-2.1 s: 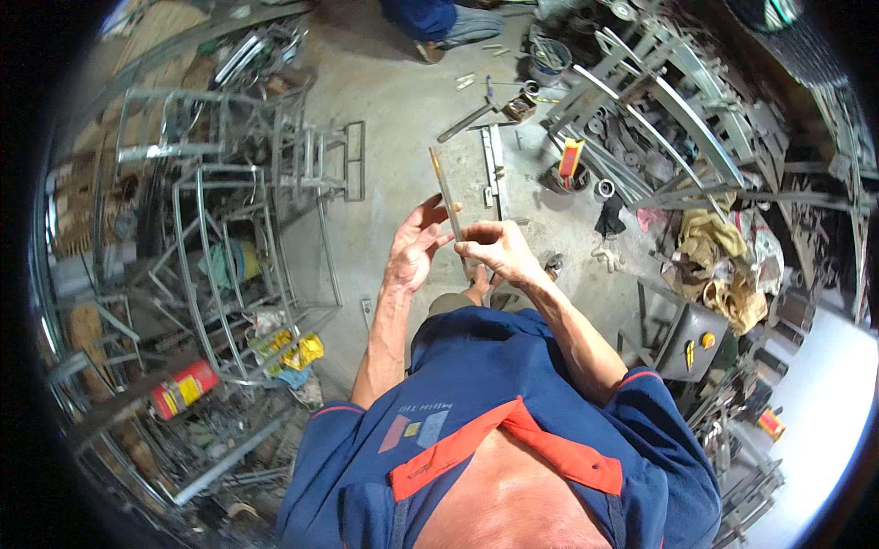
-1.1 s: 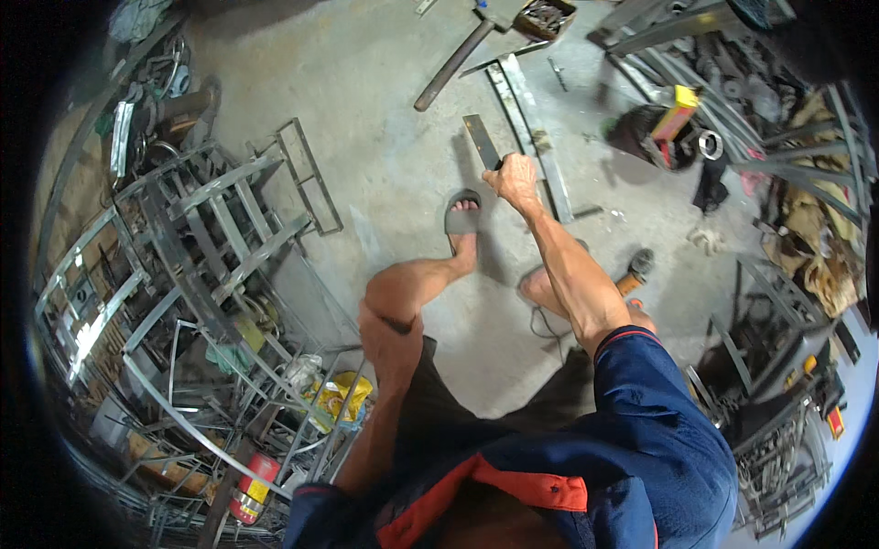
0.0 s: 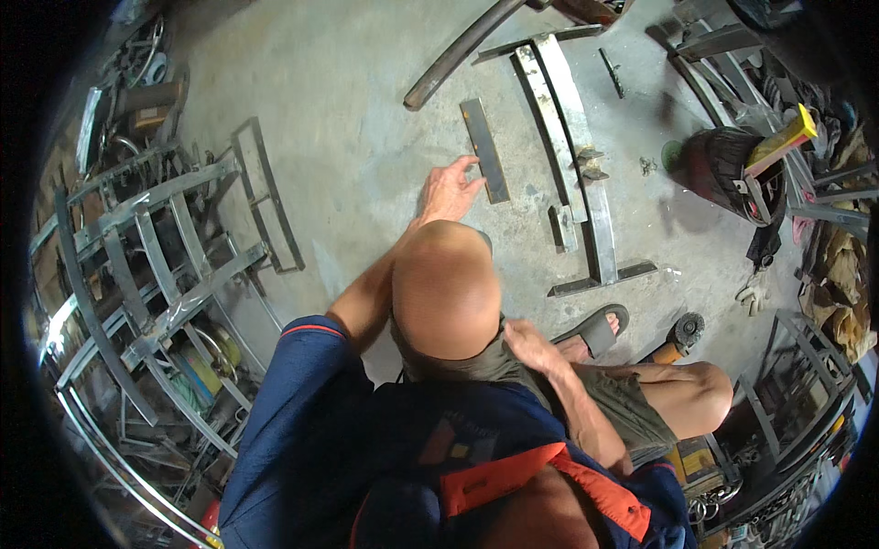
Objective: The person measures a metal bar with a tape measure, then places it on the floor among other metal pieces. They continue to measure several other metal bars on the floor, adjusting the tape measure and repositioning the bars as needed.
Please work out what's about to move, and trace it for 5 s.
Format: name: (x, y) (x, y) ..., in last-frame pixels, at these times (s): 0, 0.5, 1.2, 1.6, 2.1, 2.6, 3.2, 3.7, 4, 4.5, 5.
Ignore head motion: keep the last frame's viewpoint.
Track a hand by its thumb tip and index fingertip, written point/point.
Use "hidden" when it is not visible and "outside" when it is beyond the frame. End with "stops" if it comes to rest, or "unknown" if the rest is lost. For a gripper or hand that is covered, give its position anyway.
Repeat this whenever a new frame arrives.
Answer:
left hand: (478, 183)/(473, 164) (448, 196)/(473, 147) (483, 151)/(472, 119) (478, 155)/(470, 122) (485, 168)/(474, 124) (484, 165)/(473, 122) (484, 158)/(487, 134) (480, 169)/(482, 145) (478, 166)/(481, 143) (477, 168)/(480, 142) (482, 174)/(482, 143)
right hand: (493, 317)/(487, 320) (472, 327)/(470, 320) (493, 316)/(491, 312) (496, 314)/(495, 309) (501, 312)/(496, 305) (500, 311)/(500, 305) (498, 312)/(499, 304) (495, 313)/(497, 305) (495, 314)/(497, 306) (495, 311)/(498, 303) (525, 267)/(534, 259)

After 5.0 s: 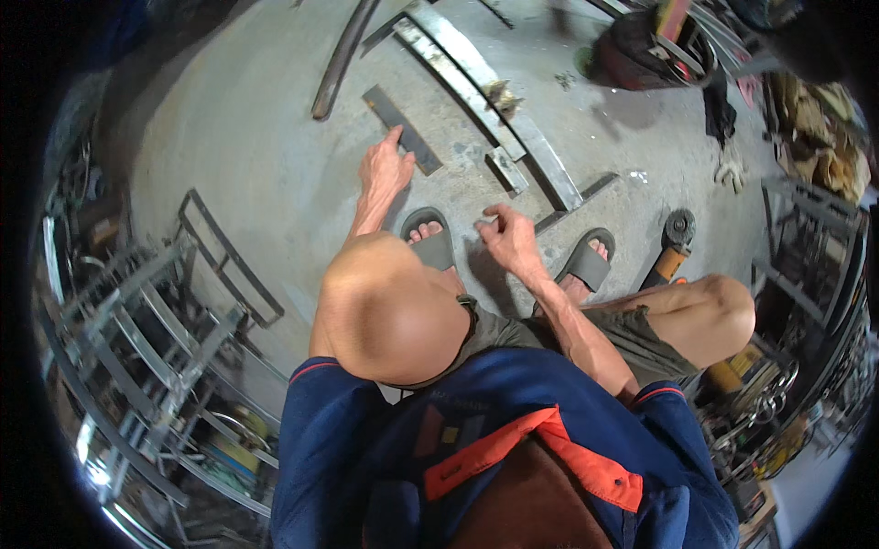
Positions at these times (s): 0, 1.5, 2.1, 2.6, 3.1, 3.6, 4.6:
flat metal bar: (402, 130) (402, 130) (399, 120) (412, 127) (412, 127) (408, 126) (420, 136)
left hand: (408, 155)/(398, 127) (468, 232)/(462, 223) (465, 226)/(457, 216) (462, 225)/(455, 217) (463, 222)/(456, 215) (456, 223)/(450, 217) (439, 219)/(438, 209)
right hand: (483, 225)/(490, 215) (514, 177)/(522, 171) (405, 146)/(429, 126) (457, 131)/(482, 118) (520, 100)/(541, 92) (429, 162)/(445, 145) (415, 163)/(423, 177)

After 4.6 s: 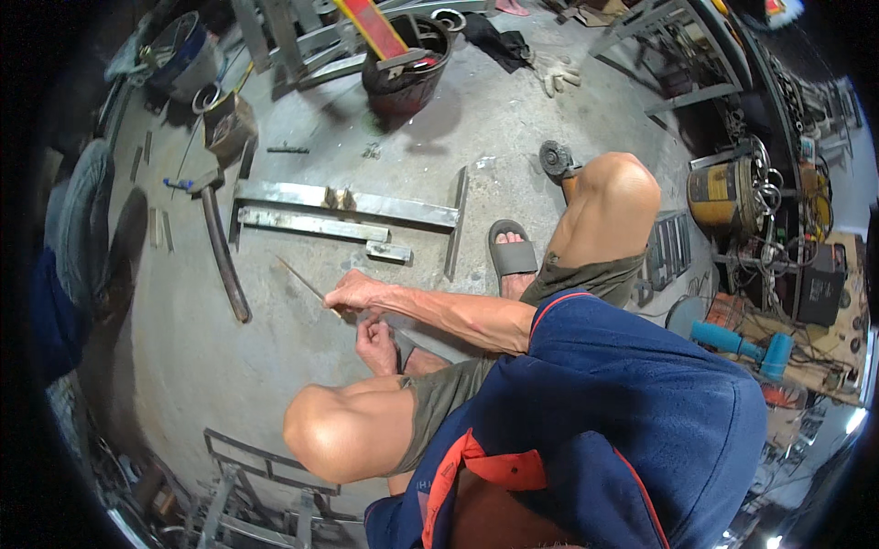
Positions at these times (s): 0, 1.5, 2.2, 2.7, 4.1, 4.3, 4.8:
flat metal bar: (309, 285) (329, 144) (339, 140) stops
left hand: (383, 325)/(377, 318) (323, 416)/(287, 404) (539, 518)/(500, 508) (627, 520)/(554, 530) (425, 434)/(410, 409) (458, 496)/(409, 470) (468, 537)/(443, 540)
right hand: (326, 305)/(339, 309) (340, 145)/(338, 134) (662, 351)/(646, 311) (697, 417)/(688, 355) (720, 286)/(712, 309) (735, 105)/(740, 114) (703, 13)/(710, 19)

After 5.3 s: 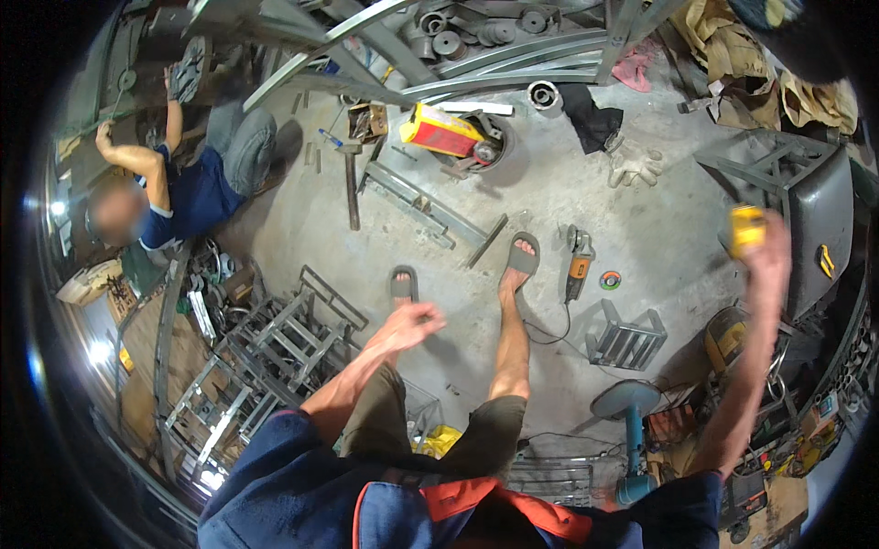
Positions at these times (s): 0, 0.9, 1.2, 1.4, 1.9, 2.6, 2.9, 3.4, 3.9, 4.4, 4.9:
flat metal bar: (475, 107) (475, 107) (475, 107) (475, 107) (475, 107) (464, 132) (446, 139) (430, 151) stops
yellow tape measure: (747, 231) (449, 255) (488, 230) (494, 218) (493, 209) (501, 202) (510, 187) (503, 191) (504, 192) (519, 188) (519, 189)
left hand: (439, 326)/(439, 321) (376, 178)/(378, 179) (407, 147)/(408, 146) (411, 130)/(411, 130) (413, 134)/(409, 128) (419, 131)/(424, 121) (408, 133)/(410, 123) (411, 124)/(414, 117) (417, 123)/(420, 118) (399, 141)/(399, 135) (413, 204)/(414, 199)
right hand: (749, 244)/(760, 218) (460, 264)/(462, 236) (499, 239)/(505, 220) (502, 224)/(509, 207) (494, 214)/(503, 198) (501, 207)/(508, 192) (512, 196)/(517, 181) (513, 196)/(518, 181) (517, 198)/(522, 186) stops

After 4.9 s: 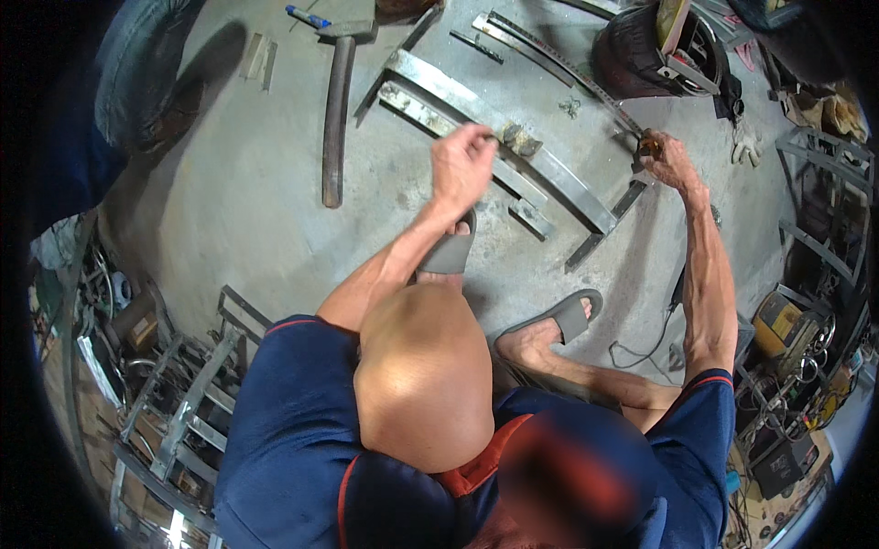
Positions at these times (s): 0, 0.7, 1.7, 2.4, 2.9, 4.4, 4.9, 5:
left hand: (493, 142)/(492, 134) (485, 14)/(491, 1) (487, 15)/(496, 2) (486, 18)/(469, 6) (489, 20)/(471, 12) (497, 42)/(494, 35) (510, 58)/(497, 38) (511, 60)/(497, 38)

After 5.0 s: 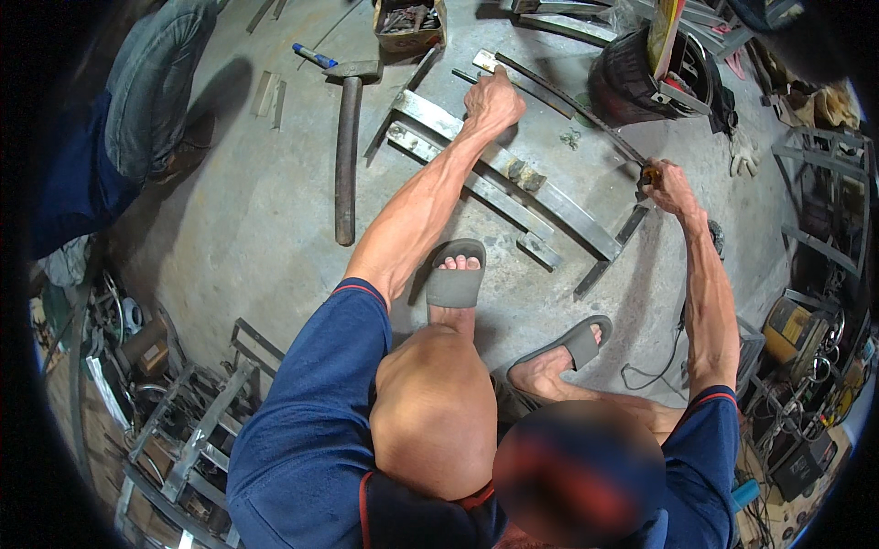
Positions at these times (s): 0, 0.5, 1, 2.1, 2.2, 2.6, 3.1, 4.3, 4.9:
left hand: (512, 95)/(497, 74) (515, 96)/(498, 77) (496, 307)/(493, 313) (489, 300)/(490, 300) stops

